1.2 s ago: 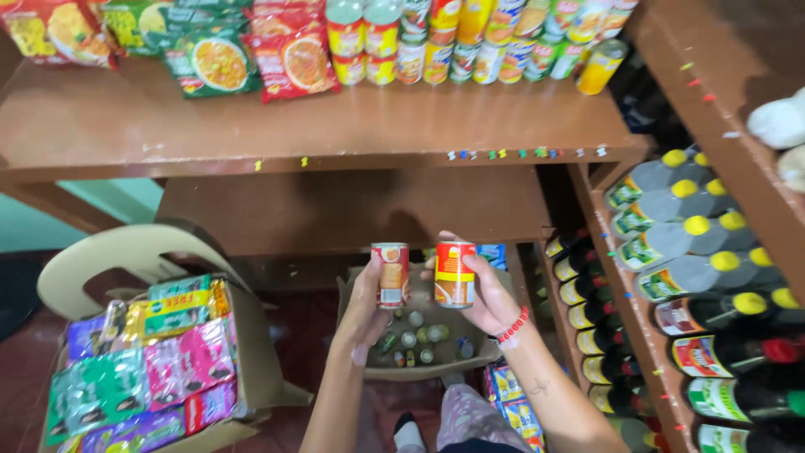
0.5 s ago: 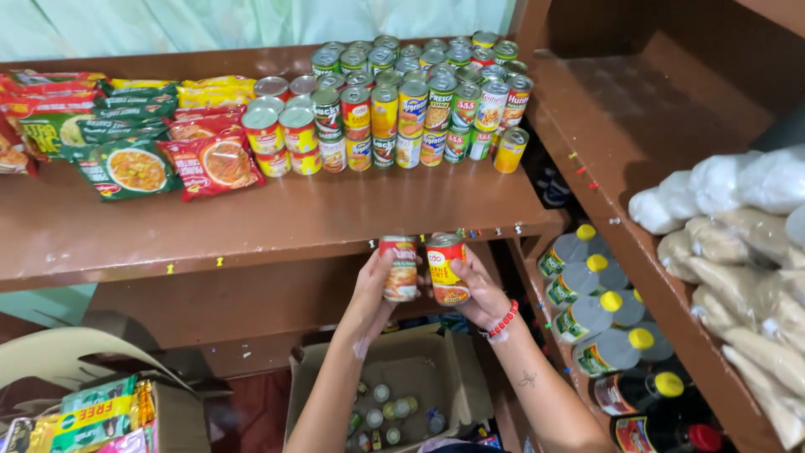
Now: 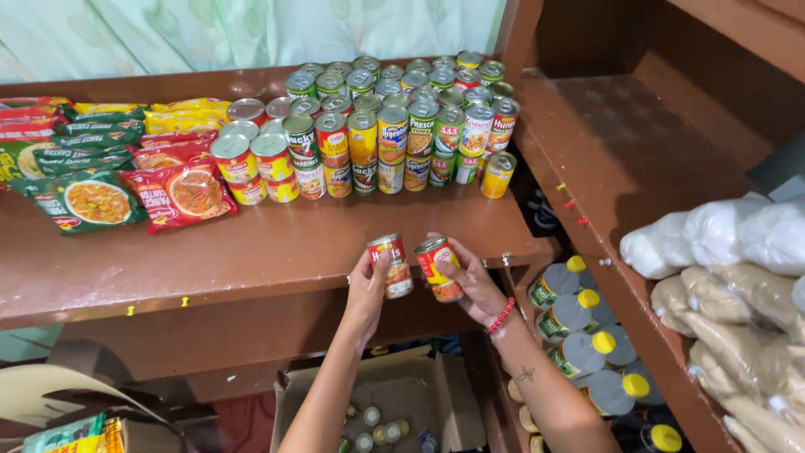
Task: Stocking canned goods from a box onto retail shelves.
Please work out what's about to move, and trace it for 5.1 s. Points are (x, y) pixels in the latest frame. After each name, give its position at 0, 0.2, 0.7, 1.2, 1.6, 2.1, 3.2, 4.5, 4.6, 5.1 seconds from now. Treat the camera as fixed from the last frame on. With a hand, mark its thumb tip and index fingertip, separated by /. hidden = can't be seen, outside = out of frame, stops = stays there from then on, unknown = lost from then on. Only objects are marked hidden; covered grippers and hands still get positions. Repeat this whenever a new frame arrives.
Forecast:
red Hunt's can: (391, 266) (402, 239) (401, 230) (424, 217) (468, 200) (485, 195) (513, 142) (498, 147) (498, 147) hidden
red and yellow can: (440, 268) (455, 227) (467, 180) (466, 181) (466, 181) (466, 181) (466, 181) (466, 181) (466, 181) hidden
left hand: (385, 252)/(396, 249) (399, 228)/(403, 223) (403, 225)/(400, 217) (429, 217)/(415, 198) (471, 207)/(459, 185) (473, 216)/(450, 187) (470, 230)/(471, 201) (463, 256)/(474, 239) (455, 293)/(466, 278) outside
right hand: (440, 263)/(431, 239) (456, 223)/(458, 201) (471, 187)/(486, 162) (474, 208)/(487, 171) (474, 213)/(489, 184) (467, 213)/(492, 176) (500, 168)/(522, 155) (498, 253)/(495, 244) (493, 272)/(489, 268) (415, 406)/(407, 406)

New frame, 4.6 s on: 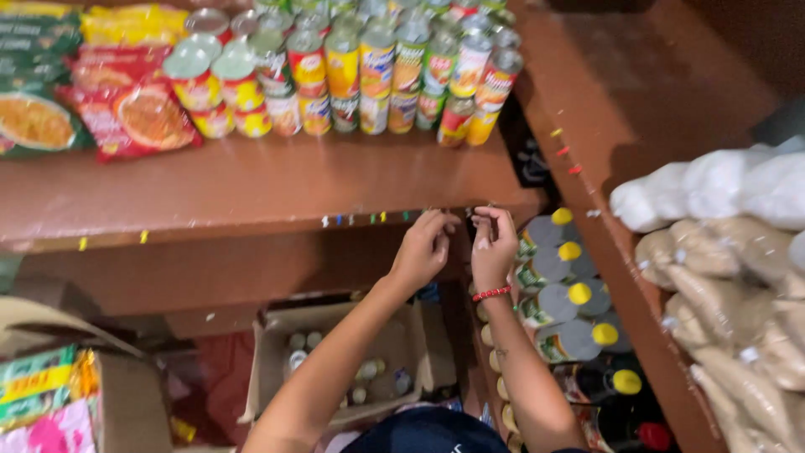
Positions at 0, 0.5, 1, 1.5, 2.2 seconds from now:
left hand: (441, 235)/(454, 220) (309, 395)/(313, 386) (295, 436)/(298, 429) (325, 394)/(326, 389) (328, 399)/(327, 382)
right hand: (482, 215)/(478, 211) (393, 345)/(385, 344) (382, 410)/(374, 405) (410, 395)/(402, 387) (393, 398)/(385, 391)

